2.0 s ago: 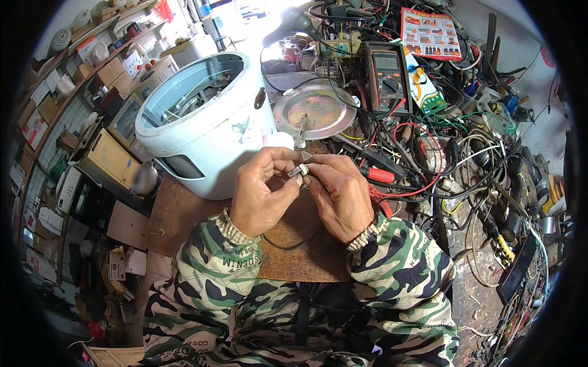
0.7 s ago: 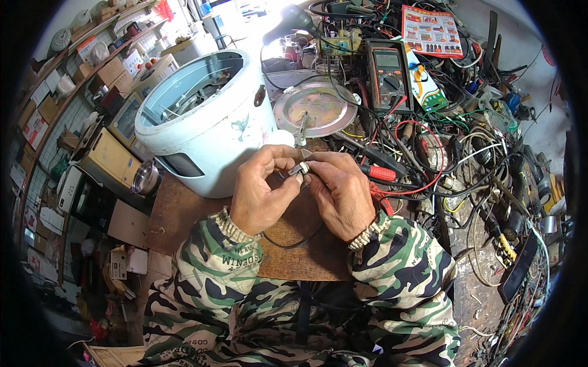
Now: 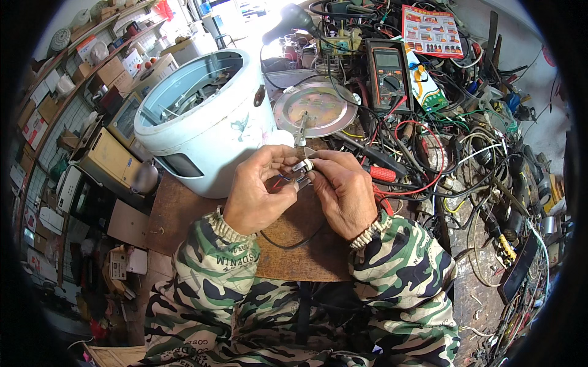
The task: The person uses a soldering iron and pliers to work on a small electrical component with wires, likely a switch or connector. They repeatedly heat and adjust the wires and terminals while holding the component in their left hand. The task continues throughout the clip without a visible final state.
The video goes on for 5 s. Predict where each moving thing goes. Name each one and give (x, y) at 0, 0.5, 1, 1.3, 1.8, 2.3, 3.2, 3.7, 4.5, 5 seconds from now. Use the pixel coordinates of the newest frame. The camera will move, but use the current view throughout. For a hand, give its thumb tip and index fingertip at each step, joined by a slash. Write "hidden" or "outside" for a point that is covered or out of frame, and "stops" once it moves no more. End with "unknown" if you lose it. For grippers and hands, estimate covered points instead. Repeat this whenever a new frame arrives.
switch assembly with white and blue panel and wires: (304, 173) (306, 173) (306, 173) (305, 174) (305, 174) (305, 173) (305, 173) (302, 174) (311, 181) (308, 185)
left hand: (295, 184)/(294, 151) (293, 188)/(295, 165) (300, 180)/(298, 167) (300, 178)/(299, 170) (301, 179)/(298, 172) (300, 175)/(300, 167) (300, 178)/(298, 165) (299, 180)/(298, 164) (299, 185)/(297, 171) (294, 188)/(293, 172)

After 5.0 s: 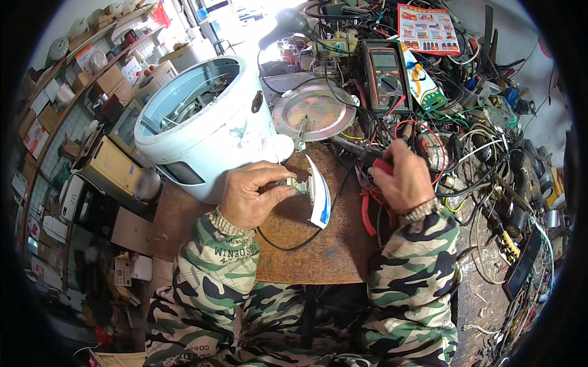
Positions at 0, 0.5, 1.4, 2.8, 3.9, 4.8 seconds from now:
right hand: (378, 168)/(387, 158) (385, 153)/(389, 147) (380, 157)/(384, 151) (375, 147)/(379, 153) (374, 157)/(379, 155) (372, 155)/(379, 157)

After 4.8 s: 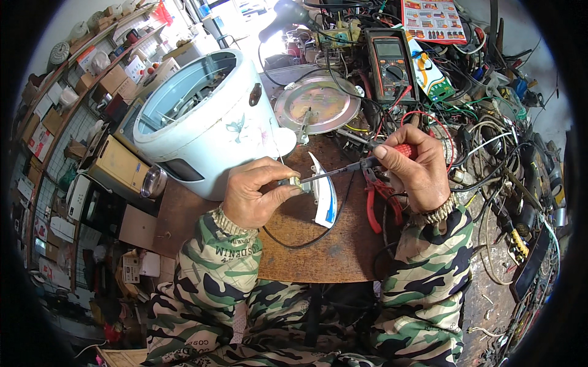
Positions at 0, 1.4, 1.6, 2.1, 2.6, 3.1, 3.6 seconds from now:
switch assembly with white and blue panel and wires: (310, 186) (314, 184) (313, 186) (308, 189) (301, 187) (303, 193) (308, 206)
red-handled screwdriver: (373, 161) (373, 151) (371, 152) (364, 151) (360, 149) (363, 151) (365, 162)
left hand: (294, 191)/(295, 175) (294, 174)/(298, 165) (292, 175)/(296, 165) (286, 179)/(290, 165) (281, 178)/(284, 164) (283, 196)/(283, 176) (290, 219)/(290, 197)
right hand: (377, 148)/(385, 150) (379, 135)/(381, 137) (375, 137)/(376, 137) (367, 136)/(366, 131) (366, 135)/(364, 126) (370, 137)/(368, 118) (375, 149)/(372, 121)

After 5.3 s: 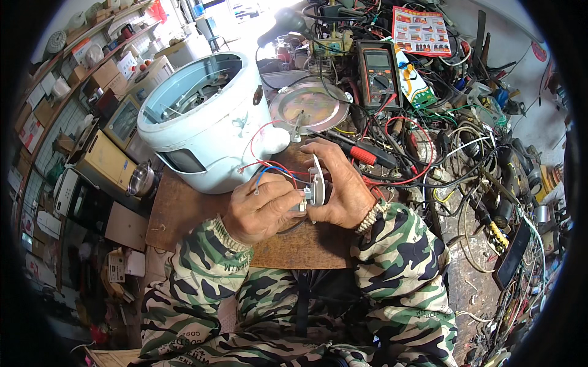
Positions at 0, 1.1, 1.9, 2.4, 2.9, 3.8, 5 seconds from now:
switch assembly with white and blue panel and wires: (310, 193) (295, 183) (299, 175) (302, 179) (301, 176) (294, 176) (291, 176)
left hand: (300, 211)/(300, 194) (283, 189)/(283, 172) (271, 195)/(287, 165) (274, 196)/(286, 172) (276, 183)/(280, 173) (282, 179)/(283, 169) (276, 177)/(278, 170)
right hand: (308, 208)/(306, 147) (357, 154)/(364, 147) (354, 154)/(360, 143) (309, 214)/(307, 153) (303, 186)/(302, 166) (293, 179)/(291, 172) (360, 151)/(364, 144)

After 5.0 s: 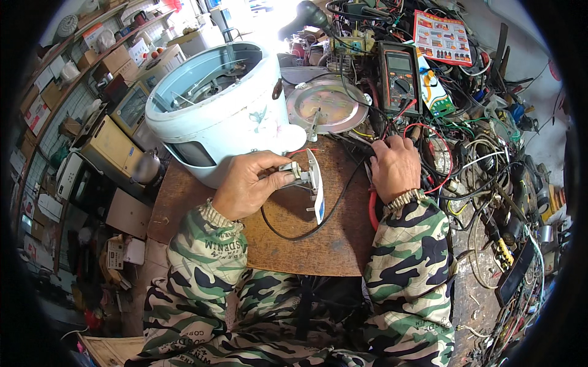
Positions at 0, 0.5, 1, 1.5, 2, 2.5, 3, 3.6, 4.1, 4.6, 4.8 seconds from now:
red-handled screwdriver: (373, 150) (378, 135) (369, 149) (365, 150) (366, 152) (366, 152) (365, 153) (363, 153) stops
left hand: (291, 176)/(293, 169) (288, 170)/(291, 164) (287, 169)/(293, 163) (287, 171)/(293, 164) (288, 174)/(294, 166) (288, 175)/(293, 169) (288, 174)/(290, 169) (287, 173)/(289, 169) (278, 180)/(290, 168) (277, 185)/(288, 166) (276, 185)/(286, 164)
right hand: (377, 155)/(381, 148) (383, 142)/(387, 131) (380, 138)/(384, 133) (379, 139)/(381, 133) (379, 138)/(380, 133) (376, 135)/(378, 141) (375, 137)/(381, 147) (373, 149)/(381, 144) stops

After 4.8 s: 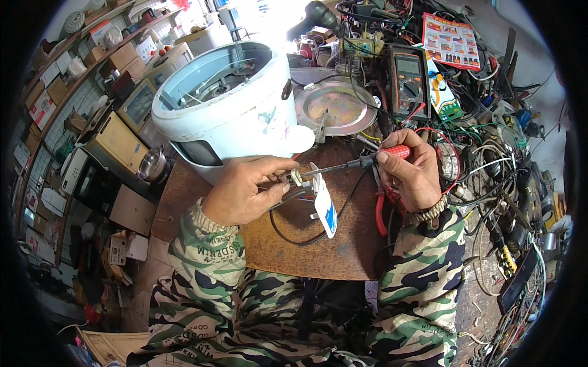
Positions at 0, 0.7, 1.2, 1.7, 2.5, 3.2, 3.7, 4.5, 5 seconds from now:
left hand: (284, 187)/(294, 165) (289, 190)/(296, 173) (288, 190)/(296, 172) (290, 191)/(296, 172) (288, 190)/(295, 174) (285, 190)/(293, 178) (291, 187)/(299, 171) (284, 187)/(297, 164) (282, 194)/(298, 161)

